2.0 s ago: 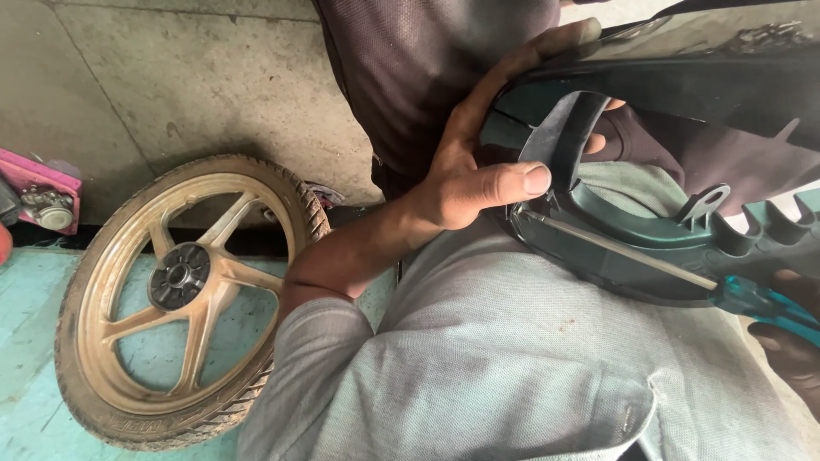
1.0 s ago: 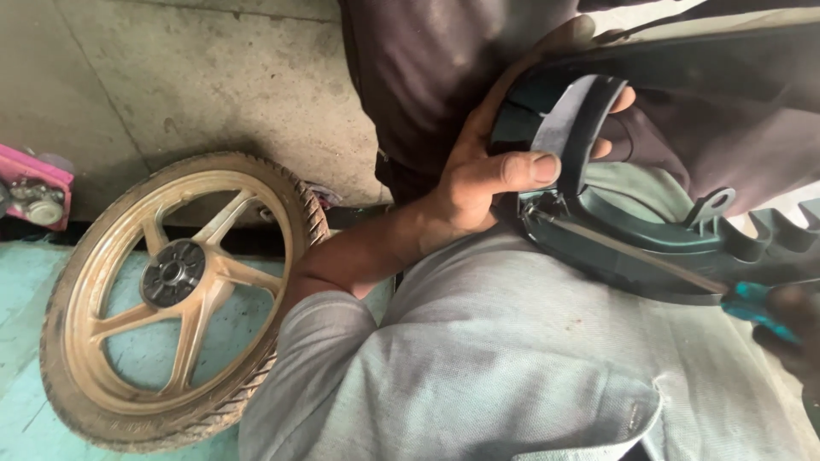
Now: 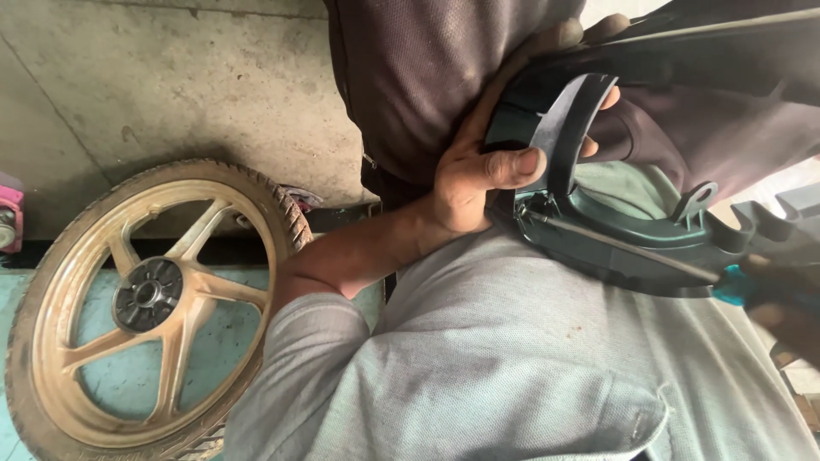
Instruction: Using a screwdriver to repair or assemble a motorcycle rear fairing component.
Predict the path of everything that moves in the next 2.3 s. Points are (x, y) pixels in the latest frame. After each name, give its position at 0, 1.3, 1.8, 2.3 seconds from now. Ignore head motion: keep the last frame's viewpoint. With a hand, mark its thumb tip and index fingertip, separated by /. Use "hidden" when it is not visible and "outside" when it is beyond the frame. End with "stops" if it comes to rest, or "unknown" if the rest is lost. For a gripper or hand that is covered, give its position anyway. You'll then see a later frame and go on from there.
blue-handled screwdriver: (702, 274) (683, 284) (657, 282) (650, 268)
left hand: (537, 163)/(554, 42) (549, 171)/(574, 40) (540, 175)/(568, 33) (533, 176)/(558, 33)
right hand: (807, 295)/(800, 296) (744, 298)/(737, 314) (761, 270)/(740, 272) (706, 302)/(698, 263)

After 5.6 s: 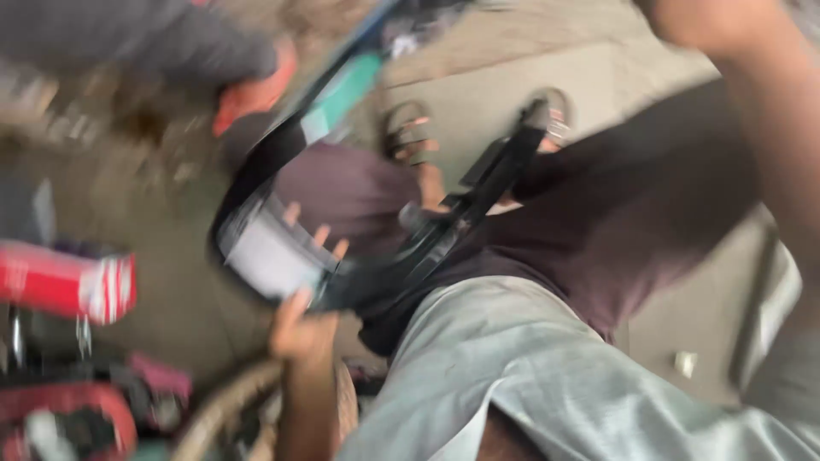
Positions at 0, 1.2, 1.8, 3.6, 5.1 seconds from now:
black motorcycle rear fairing: (333, 275) (459, 223) (460, 226) (296, 310) (329, 367)
blue-handled screwdriver: hidden (484, 190) (469, 202) hidden hidden
left hand: (314, 296)/(296, 230) (428, 253)/(413, 215) (424, 263)/(432, 178) (183, 443)/(153, 381) (332, 372)/(335, 368)

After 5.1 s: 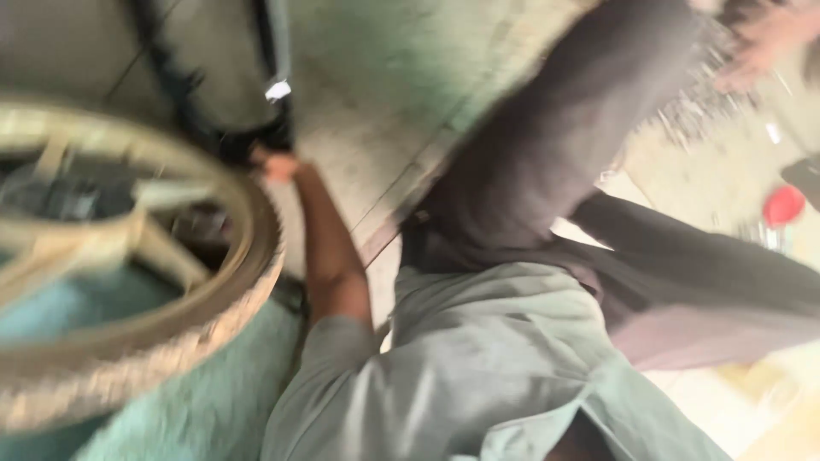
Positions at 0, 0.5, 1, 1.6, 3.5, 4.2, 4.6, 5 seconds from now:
black motorcycle rear fairing: (237, 134) (261, 50) outside stops
blue-handled screwdriver: hidden (762, 326) (703, 172) outside (774, 128) (731, 155) (807, 123) (706, 178)
small metal screw: hidden hidden hidden outside (751, 158) (717, 173) (780, 138) outside
left hand: (255, 145)/(258, 145) (344, 65)/(353, 59) (762, 157)/(722, 177) outside (746, 162)/(759, 148) (716, 174)/(720, 165) (772, 149)/(783, 136) outside

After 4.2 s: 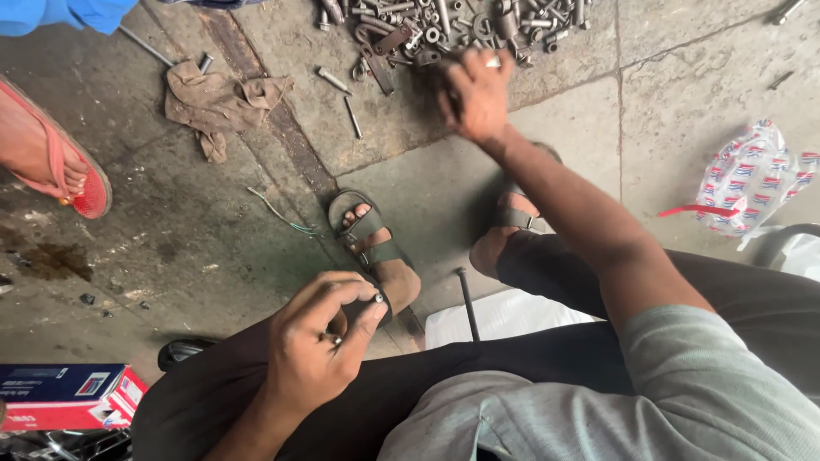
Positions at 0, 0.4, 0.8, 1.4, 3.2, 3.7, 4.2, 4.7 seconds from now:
black motorcycle rear fairing: (183, 352) (183, 352) (183, 352) (183, 352) (377, 373) (387, 422) (467, 448) outside
blue-handled screwdriver: (333, 338) (237, 448) outside outside hidden outside outside outside
small metal screw: (379, 298) (286, 381) outside outside hidden hidden hidden hidden
left hand: (377, 305)/(370, 292) (299, 390)/(286, 375) outside outside (326, 443)/(330, 442) outside outside outside
right hand: (442, 94)/(437, 67) (327, 373)/(289, 343) outside outside unknown

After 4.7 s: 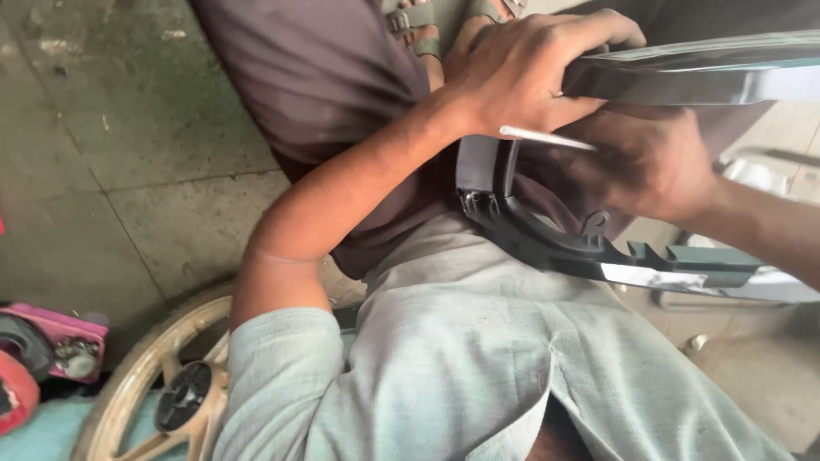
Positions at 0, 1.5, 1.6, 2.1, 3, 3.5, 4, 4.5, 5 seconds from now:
black motorcycle rear fairing: (525, 233) (536, 192) (534, 193) (526, 200) (531, 210) (541, 206) (545, 206) (541, 210) (522, 211)
blue-handled screwdriver: (587, 147) (521, 113) (520, 111) (508, 109) (507, 115) (503, 116) (509, 107) (502, 111) (600, 132)
left hand: (596, 105)/(629, 37) (483, 122)/(482, 83) (483, 123)/(482, 84) (484, 127)/(484, 88) (484, 130)/(489, 91) (489, 123)/(491, 86) (489, 125)/(495, 86) (482, 128)/(489, 86) (472, 129)/(476, 93)
right hand: (565, 161)/(570, 138) (513, 122)/(515, 100) (511, 120)/(514, 101) (511, 113)/(511, 95) (508, 120)/(512, 97) (513, 122)/(518, 96) (513, 123)/(519, 98) (512, 126)/(518, 99) (631, 149)/(613, 119)

